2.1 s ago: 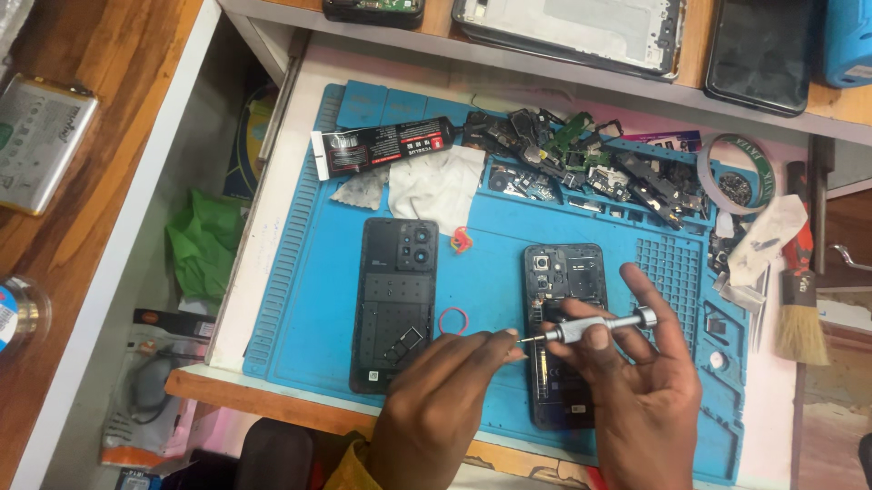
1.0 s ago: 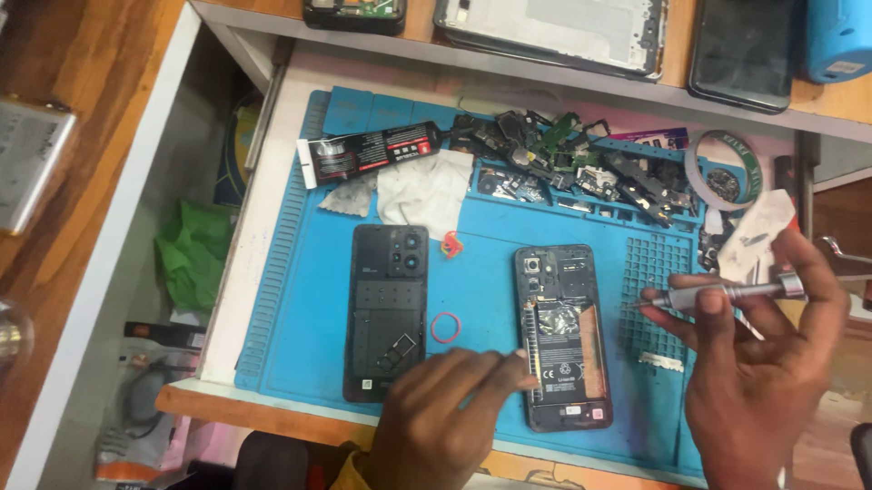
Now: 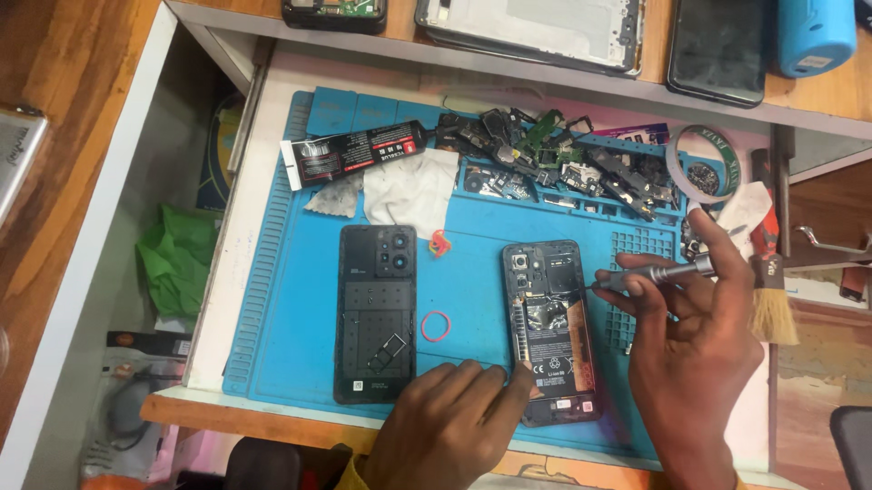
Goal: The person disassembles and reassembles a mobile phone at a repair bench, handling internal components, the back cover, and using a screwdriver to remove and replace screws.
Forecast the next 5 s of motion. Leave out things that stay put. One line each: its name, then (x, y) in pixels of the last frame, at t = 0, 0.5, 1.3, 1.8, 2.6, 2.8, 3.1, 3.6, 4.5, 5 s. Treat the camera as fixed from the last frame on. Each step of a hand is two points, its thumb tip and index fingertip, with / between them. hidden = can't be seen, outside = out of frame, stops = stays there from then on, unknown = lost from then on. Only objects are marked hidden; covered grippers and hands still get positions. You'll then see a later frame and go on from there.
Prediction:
silver precision screwdriver: (654, 276) (654, 276) (655, 239) (635, 277) (639, 257) (638, 257) (637, 256) (642, 255) (610, 287) (606, 284)
left hand: (521, 401)/(517, 372) (518, 401)/(517, 371) (506, 395)/(513, 363) (553, 359)/(571, 333) (555, 367)/(564, 352) (555, 365)/(564, 350) (555, 367)/(566, 348) (541, 336)/(547, 316) (501, 300)/(505, 282) (509, 304)/(512, 286)
right hand: (639, 277)/(696, 217) (638, 274)/(695, 216) (652, 245)/(687, 179) (631, 284)/(668, 224) (629, 257)/(664, 202) (629, 256)/(664, 202) (627, 260)/(661, 204) (630, 261)/(666, 198) (644, 302)/(610, 264) (640, 305)/(612, 255)

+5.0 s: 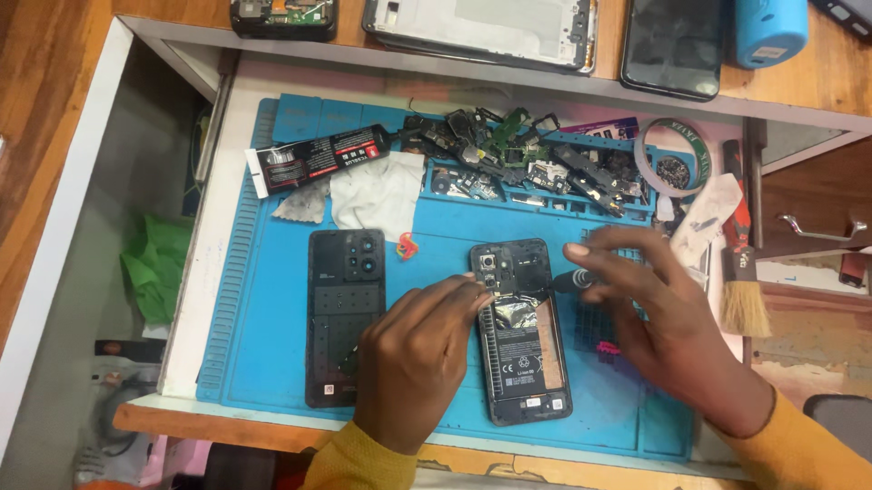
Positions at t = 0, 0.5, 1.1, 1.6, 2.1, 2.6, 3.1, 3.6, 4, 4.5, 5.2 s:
silver precision screwdriver: (574, 280) (571, 282) (580, 281) (594, 287) (586, 275) (550, 300) (512, 313) (551, 272) (513, 310) (581, 280) (562, 274)
left hand: (475, 303)/(478, 285) (474, 304)/(477, 287) (477, 312)/(483, 297) (500, 335)/(500, 318) (481, 325)/(484, 309) (456, 335)/(472, 304) (457, 336)/(472, 306) (459, 330)/(470, 310) (463, 331)/(469, 309) (473, 334)/(485, 319) (499, 340)/(495, 327)
right hand: (611, 300)/(576, 251) (612, 303)/(570, 257) (592, 296)/(585, 241) (583, 304)/(631, 220) (570, 300)/(563, 248) (536, 337)/(503, 292) (543, 359)/(514, 318) (542, 318)/(508, 286) (542, 346)/(511, 308) (572, 279)/(561, 206) (553, 282)/(578, 205)

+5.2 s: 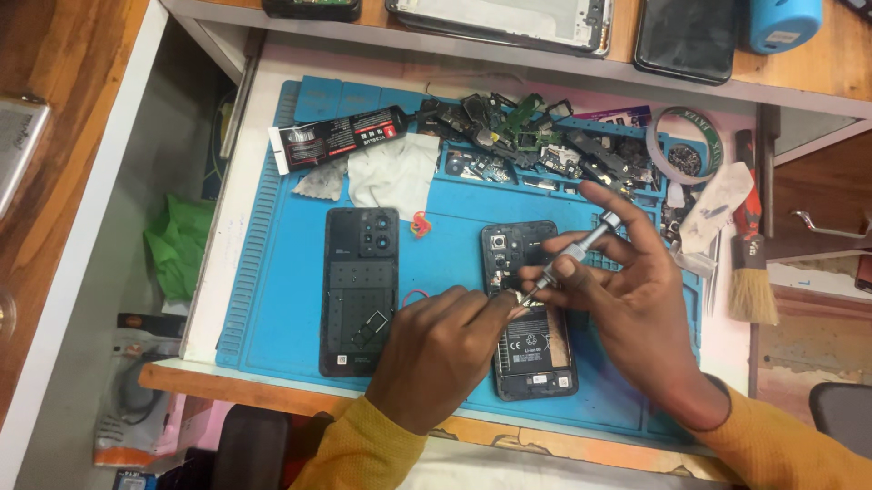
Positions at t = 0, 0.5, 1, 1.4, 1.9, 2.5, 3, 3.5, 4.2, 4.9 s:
silver precision screwdriver: (572, 255) (570, 257) (594, 220) (581, 226) (579, 226) (579, 226) (582, 225) (584, 233) (571, 242) (578, 255)
black phone back cover: (360, 290) (360, 290) (360, 290) (360, 290) (360, 290) (360, 290) (360, 290) (360, 290) (381, 289) (381, 276)
left hand: (509, 317)/(505, 304) (511, 320)/(507, 303) (507, 320)/(510, 298) (509, 324)/(509, 299) (508, 325)/(508, 300) (508, 325)/(506, 303) (515, 336)/(518, 316) (392, 254)/(397, 244) (412, 259)/(403, 245) (442, 257)/(439, 232)
right hand: (563, 262)/(589, 188) (560, 264)/(585, 193) (596, 226)/(614, 160) (580, 233)/(603, 163) (580, 234)/(605, 161) (583, 236)/(604, 162) (589, 228)/(595, 169) (593, 229)/(594, 175) (571, 245)/(571, 188) (579, 252)/(561, 225)

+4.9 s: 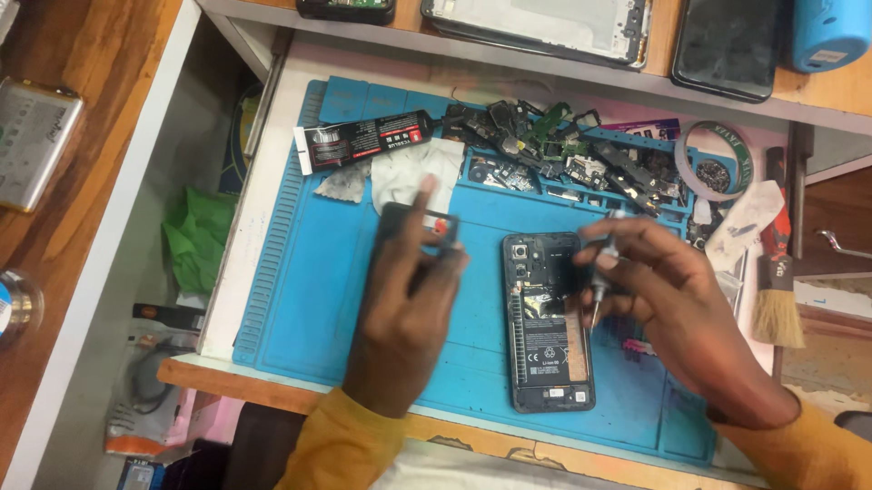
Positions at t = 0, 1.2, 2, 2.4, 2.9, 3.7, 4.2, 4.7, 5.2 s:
silver precision screwdriver: (604, 265) (552, 245) (572, 240) (586, 232) (566, 238) (579, 238) (547, 253) (535, 248) (540, 241)
black phone back cover: (406, 279) (424, 310) (409, 269) (401, 287) stops
black camera lens cover: hidden (504, 263) (529, 266) (531, 262) (529, 264) (530, 264) (525, 261) stops
left hand: (466, 262)/(464, 237) (442, 273)/(440, 257) (449, 276)/(445, 266) (503, 323)/(509, 302) (501, 320)/(506, 303) (501, 327)/(507, 306) (496, 330)/(508, 302) (330, 241)/(329, 233) (417, 269)/(417, 257)
right hand: (605, 263)/(586, 234) (522, 261)/(520, 261) (547, 266)/(553, 269) (543, 275)/(554, 249) (538, 283)/(545, 243) (545, 270)/(545, 238) (552, 283)/(525, 251) (559, 288)/(521, 248) (557, 278)/(527, 249)

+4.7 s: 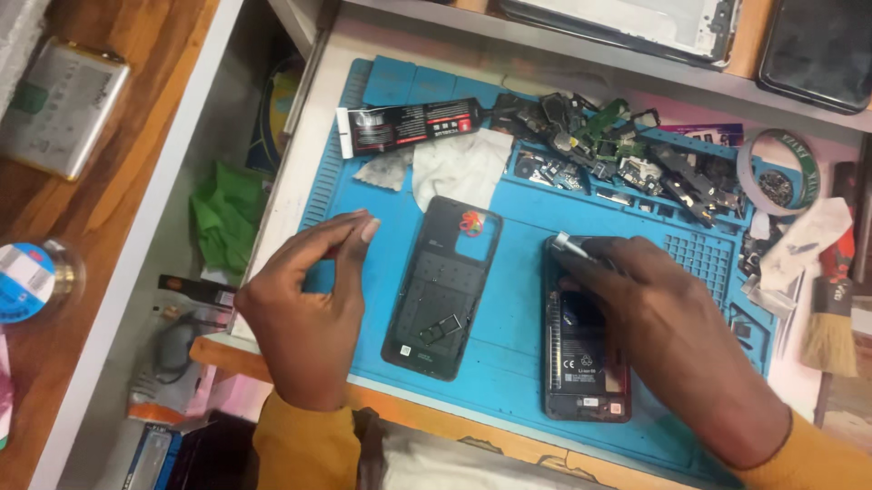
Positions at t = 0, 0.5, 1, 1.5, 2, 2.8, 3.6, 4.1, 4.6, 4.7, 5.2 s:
silver precision screwdriver: (578, 252) (583, 245) (649, 241) (650, 236) (638, 243) (639, 242) (645, 241) (646, 248) (619, 279) stops
left hand: (367, 231)/(367, 222) (456, 266)/(456, 253) (539, 322)/(539, 302) (562, 320)/(562, 302) (559, 320)/(557, 301) (538, 311)/(546, 296) (544, 309)/(544, 296) (545, 311)/(546, 298) (550, 313)/(549, 300) (547, 312)/(550, 297) (536, 308)/(544, 290)
right hand: (600, 296)/(563, 251) (597, 285)/(568, 253) (598, 274)/(595, 213) (630, 256)/(614, 194) (642, 250)/(671, 180) (636, 253)/(670, 182) (638, 252)/(677, 178) (631, 267)/(672, 199) (633, 297)/(636, 261) (629, 295)/(630, 256) (625, 295)/(637, 251)

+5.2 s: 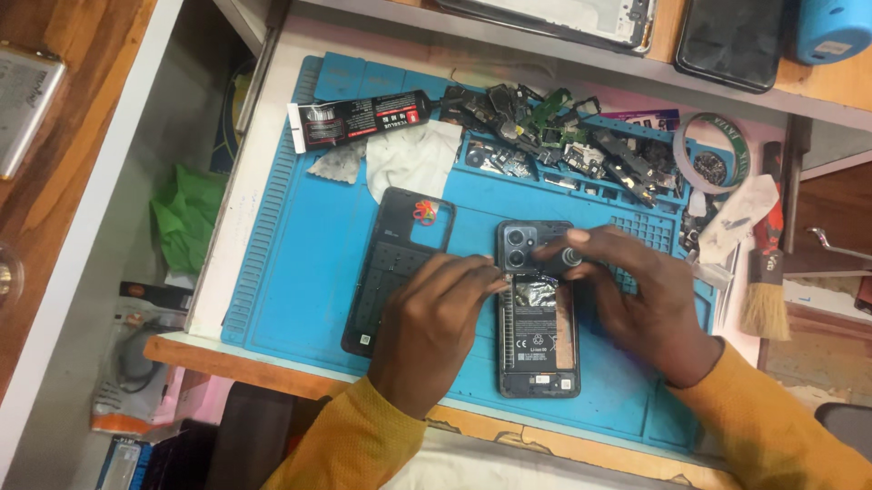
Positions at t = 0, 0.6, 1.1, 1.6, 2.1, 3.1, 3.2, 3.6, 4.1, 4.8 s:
silver precision screwdriver: (565, 259) (589, 241) (573, 263) (578, 253) (575, 249) (566, 227) (566, 227) (561, 233) (559, 241) (559, 241)
left hand: (487, 289)/(493, 271) (500, 299)/(500, 283) (490, 312)/(513, 277) (498, 309)/(505, 284) (503, 305)/(506, 283) (494, 297)/(495, 279) (496, 298)/(497, 280) (494, 304)/(500, 283) stops
right hand: (571, 273)/(573, 227) (580, 259)/(637, 185) (556, 287)/(604, 217) (565, 273)/(616, 201) (566, 270)/(616, 196) (554, 246)/(599, 178) (553, 246)/(598, 179) (548, 254)/(595, 186) (548, 262)/(597, 188) (547, 261)/(593, 194)

